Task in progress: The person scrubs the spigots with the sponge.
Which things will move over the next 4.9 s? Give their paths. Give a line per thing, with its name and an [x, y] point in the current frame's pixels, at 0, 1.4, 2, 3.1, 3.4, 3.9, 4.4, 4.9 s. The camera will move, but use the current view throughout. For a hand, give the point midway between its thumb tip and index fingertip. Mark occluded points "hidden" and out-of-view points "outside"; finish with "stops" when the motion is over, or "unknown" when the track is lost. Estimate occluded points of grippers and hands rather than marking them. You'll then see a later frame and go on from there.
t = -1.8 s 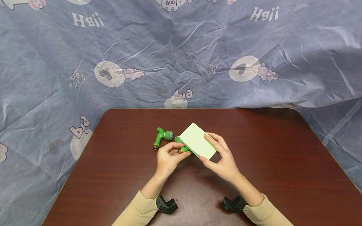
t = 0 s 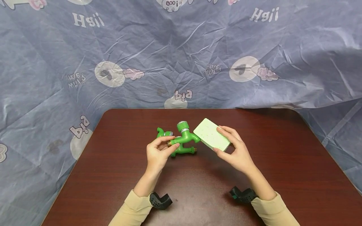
left hand: [181, 142] [181, 141] [183, 142] [184, 143] [179, 139] [176, 138] [177, 138] [174, 136]

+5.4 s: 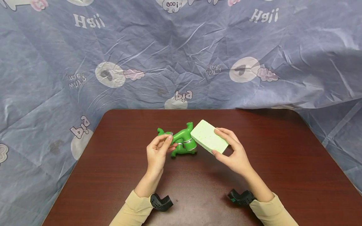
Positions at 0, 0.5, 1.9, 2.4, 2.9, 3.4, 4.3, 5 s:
pale green sponge: [209, 137] [210, 137] [207, 140] [207, 140] [209, 139] [208, 140] [217, 131] [215, 132]
green plastic spigot: [186, 135] [186, 136] [184, 133] [184, 133] [183, 132] [178, 130] [187, 138] [185, 137]
left hand: [176, 137] [176, 137] [173, 135] [176, 136] [177, 138] [174, 137] [181, 142] [180, 141]
right hand: [219, 142] [220, 143] [213, 145] [214, 144] [216, 142] [218, 144] [227, 137] [224, 137]

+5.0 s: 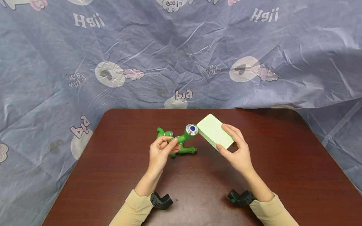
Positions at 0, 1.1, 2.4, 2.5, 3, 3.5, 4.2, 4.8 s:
pale green sponge: [215, 132] [203, 140] [204, 138] [203, 139] [209, 134] [211, 132] [210, 132] [218, 127]
green plastic spigot: [185, 136] [181, 135] [182, 132] [183, 132] [186, 134] [188, 134] [196, 143] [174, 131]
left hand: [180, 141] [183, 143] [180, 141] [181, 141] [182, 141] [182, 142] [189, 146] [168, 135]
right hand: [224, 137] [213, 144] [214, 144] [213, 145] [217, 141] [219, 140] [220, 139] [227, 133]

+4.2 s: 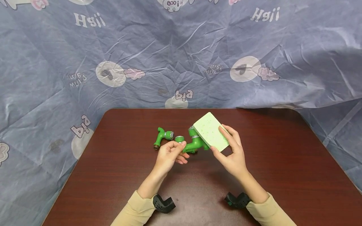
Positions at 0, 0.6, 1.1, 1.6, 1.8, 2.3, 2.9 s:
pale green sponge: [211, 132] [219, 127] [218, 129] [218, 131] [218, 133] [213, 138] [214, 139]
green plastic spigot: [196, 143] [175, 131] [154, 126] [147, 129] [146, 130] stops
left hand: [189, 146] [169, 135] [150, 129] [143, 133] [143, 135] stops
right hand: [221, 139] [228, 133] [226, 133] [226, 135] [225, 136] [220, 140] [219, 142]

